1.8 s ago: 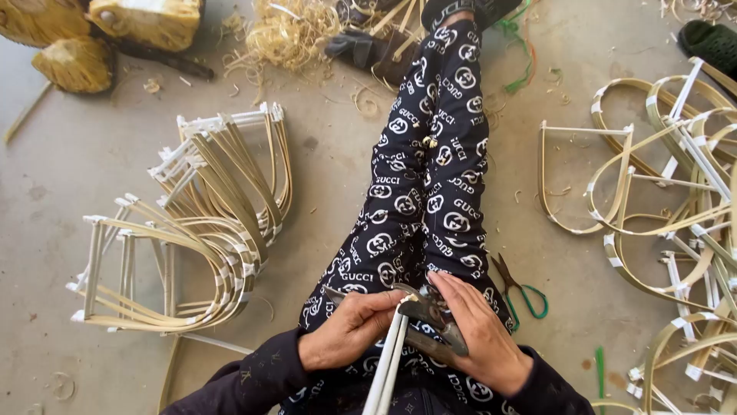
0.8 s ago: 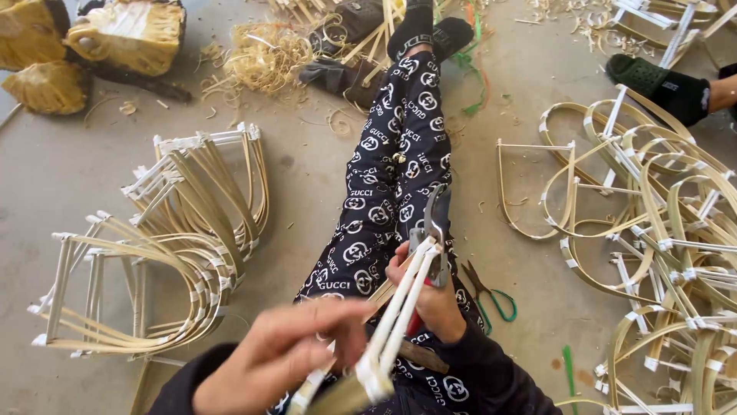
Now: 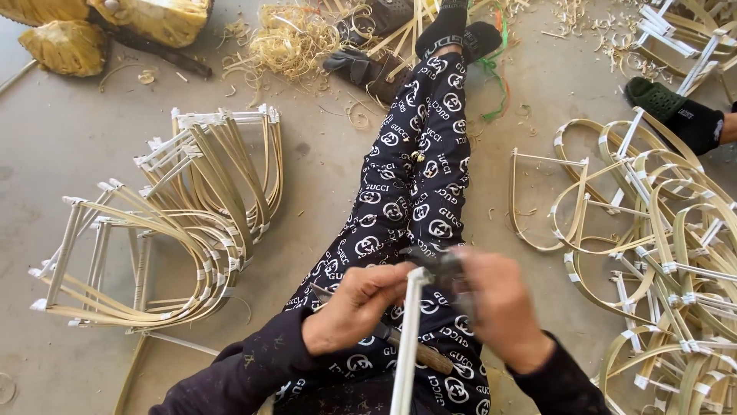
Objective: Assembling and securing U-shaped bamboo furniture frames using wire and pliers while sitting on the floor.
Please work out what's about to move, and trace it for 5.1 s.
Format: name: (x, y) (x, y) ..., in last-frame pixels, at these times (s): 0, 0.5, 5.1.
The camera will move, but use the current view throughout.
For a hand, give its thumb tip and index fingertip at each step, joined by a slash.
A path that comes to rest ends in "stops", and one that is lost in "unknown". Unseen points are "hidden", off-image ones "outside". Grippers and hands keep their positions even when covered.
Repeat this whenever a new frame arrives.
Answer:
U-shaped bamboo frame with white crossbar: (407, 346) (364, 263) hidden
red-handled pruning shears: (449, 279) (435, 261) (432, 273)
left hand: (402, 281)/(421, 265) (304, 201)/(316, 176) unknown
right hand: (484, 277)/(490, 253) (422, 305)/(431, 244) (407, 273)/(405, 262)

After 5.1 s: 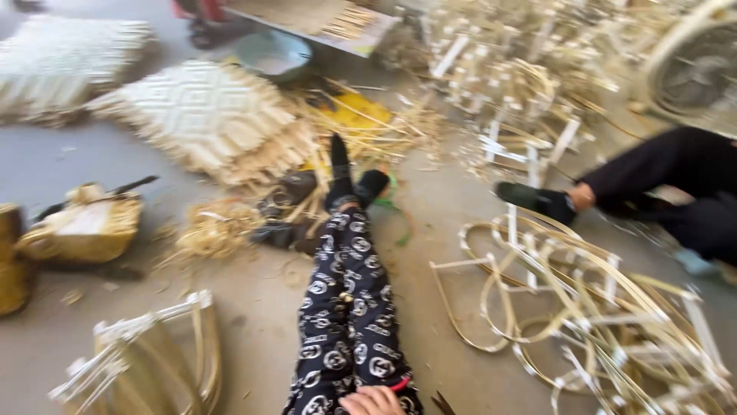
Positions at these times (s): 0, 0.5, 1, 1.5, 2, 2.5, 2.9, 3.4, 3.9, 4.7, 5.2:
U-shaped bamboo frame with white crossbar: hidden outside outside outside outside (277, 366) (319, 370) (309, 413) outside outside outside
red-handled pruning shears: (386, 392) (386, 392) (386, 392) (386, 392) (386, 392) (386, 392) (386, 392) (386, 392) (375, 412) (402, 397) outside
right hand: (350, 410)/(345, 399) (357, 407)/(349, 393) (358, 402)/(348, 386) outside/(344, 388) outside/(339, 376) (320, 376)/(310, 369) (334, 383)/(324, 384) (329, 413)/(319, 412) outside/(334, 385) outside/(370, 362) outside/(353, 385)

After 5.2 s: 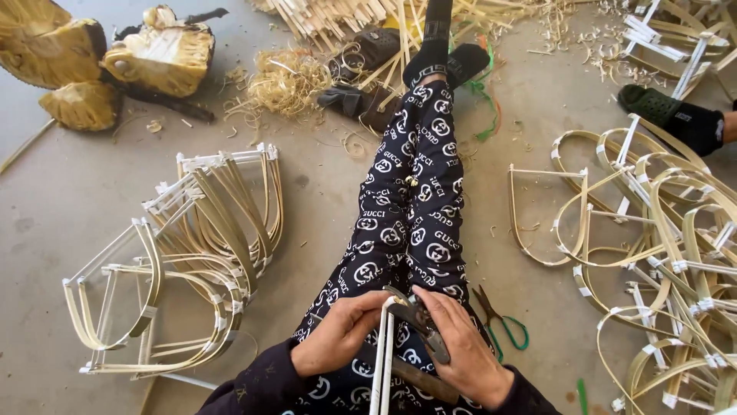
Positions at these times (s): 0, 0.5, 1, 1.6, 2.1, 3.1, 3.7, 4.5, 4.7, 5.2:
U-shaped bamboo frame with white crossbar: (383, 357) (356, 346) (389, 309) (364, 335) (386, 347) (373, 367) (338, 294) (421, 266) (424, 244) (336, 262)
red-handled pruning shears: (424, 326) (432, 289) (450, 250) (440, 291) (454, 315) (417, 323) (420, 268) (428, 263) stops
knife with wooden handle: (405, 372) (405, 372) (405, 372) (405, 372) (405, 372) (405, 372) (405, 372) (405, 372) (405, 372) (393, 340)
left hand: (383, 313)/(401, 300) (362, 294)/(377, 279) (355, 371)/(374, 307) (373, 283)/(385, 261) (382, 302)/(396, 286) (379, 317)/(395, 309) (275, 229)/(290, 209) (355, 248)/(365, 222) (380, 301)/(396, 283) (320, 314)/(336, 313)
right hand: (431, 336)/(421, 281) (419, 292)/(425, 279) (418, 269)/(416, 258) (414, 308)/(417, 286) (444, 312)/(443, 274) (423, 326)/(417, 297) (407, 304)/(419, 239) (407, 373)/(402, 357) (409, 336)/(394, 317) (373, 351)/(371, 318)

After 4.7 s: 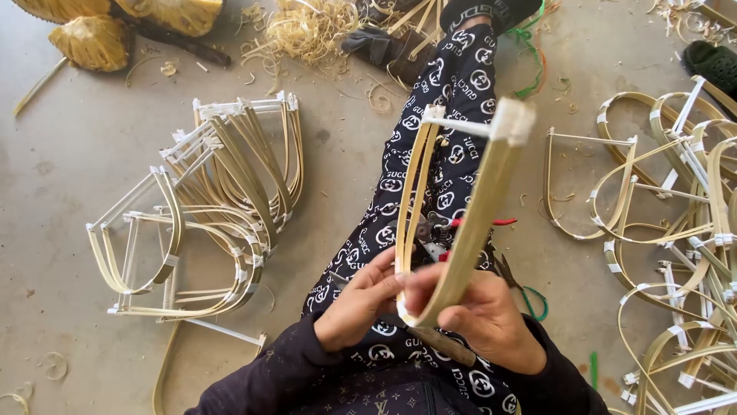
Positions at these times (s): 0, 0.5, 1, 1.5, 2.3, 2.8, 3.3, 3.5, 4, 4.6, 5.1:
U-shaped bamboo frame with white crossbar: (455, 213) (358, 227) (372, 233) (419, 279) (399, 286) (418, 324) (411, 293) (407, 302) (424, 303) (398, 291) (397, 302)
knife with wooden handle: (417, 331) (412, 309) (461, 336) (430, 367) (418, 367) (396, 352) (391, 349) (415, 348) (400, 335) (447, 380) (445, 372)
left hand: (402, 270)/(419, 253) (339, 278)/(355, 278) (352, 284)/(367, 256) (368, 289)/(386, 265) (354, 294)/(369, 269) (363, 301)/(380, 277) (355, 305)/(370, 283) (342, 313)/(356, 294) (354, 308)/(368, 284) (349, 311)/(362, 289) (346, 321)/(362, 301)
right hand: (434, 309)/(417, 288) (391, 318)/(391, 285) (419, 291)/(412, 251) (391, 315)/(381, 287) (395, 320)/(382, 282) (381, 323)/(370, 300) (379, 321)/(368, 300) (393, 313)/(384, 295) (389, 316)/(373, 299) (394, 310)/(382, 290) (403, 303)/(386, 295)

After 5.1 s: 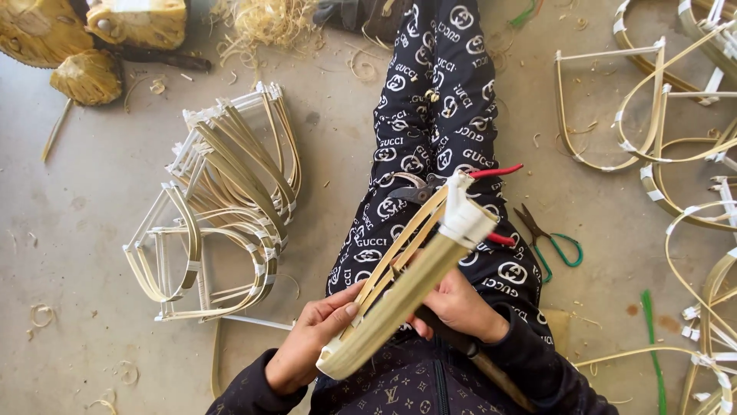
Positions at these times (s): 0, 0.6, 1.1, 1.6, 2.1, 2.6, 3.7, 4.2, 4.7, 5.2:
U-shaped bamboo frame with white crossbar: (405, 279) (391, 292) (401, 330) (370, 340) (391, 350) (389, 346) (350, 326) (358, 317) (306, 239) (357, 211)
knife with wooden handle: (461, 344) (486, 342) (432, 347) (466, 357) (412, 332) (403, 330) (446, 334) (446, 308) (455, 189) (478, 285)
left hand: (354, 305)/(371, 283) (368, 296)/(387, 291) (355, 323)/(376, 317) (355, 321)/(375, 319) (354, 327)/(373, 324) (352, 324)/(374, 317) (339, 331)/(360, 324) (343, 330)/(363, 335) (368, 269)/(382, 265) (325, 230)/(337, 204)
right hand: (408, 281)/(392, 274) (442, 264)/(431, 244) (399, 327)/(398, 318) (432, 296)/(421, 299) (399, 326)/(392, 310) (394, 322)/(385, 297) (416, 333)/(434, 281) (421, 297)/(424, 263) (425, 187)/(418, 153) (452, 233)/(434, 206)

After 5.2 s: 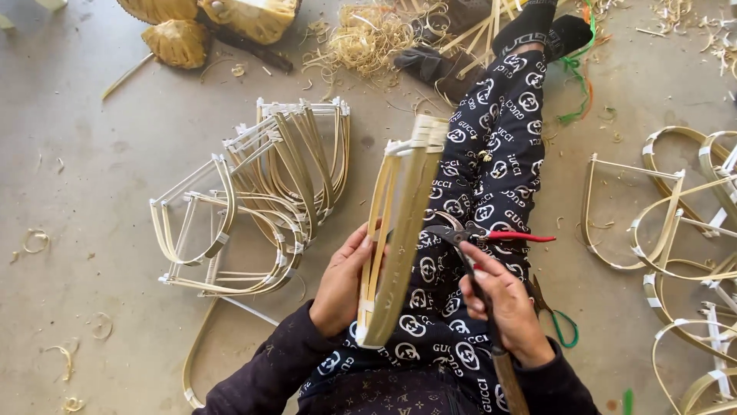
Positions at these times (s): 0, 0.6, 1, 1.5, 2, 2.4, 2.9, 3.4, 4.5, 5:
U-shaped bamboo frame with white crossbar: (400, 231) (427, 205) (462, 190) (425, 285) (424, 263) (453, 295) (431, 326) (457, 308) (425, 302) (415, 298)
knife with wooden handle: (493, 329) (486, 347) (477, 344) (507, 324) (478, 374) (460, 391) (501, 380) (421, 352) (490, 376) (499, 389)
left hand: (367, 240)/(382, 219) (350, 230)/(350, 197) (399, 267)/(392, 234) (371, 261)/(402, 265) (384, 270)/(403, 261) (395, 277)/(417, 272) (379, 293)/(400, 288) (389, 271)/(409, 272) (378, 284)/(397, 280) (367, 286)/(387, 281)
right hand: (479, 274)/(465, 246) (474, 299)/(455, 278) (465, 281)/(433, 269) (495, 242)/(468, 254) (436, 310)/(423, 309) (417, 325)/(411, 306) (466, 291)/(451, 269) (401, 333)/(395, 303) (464, 278)/(449, 265) (450, 305)/(443, 285)

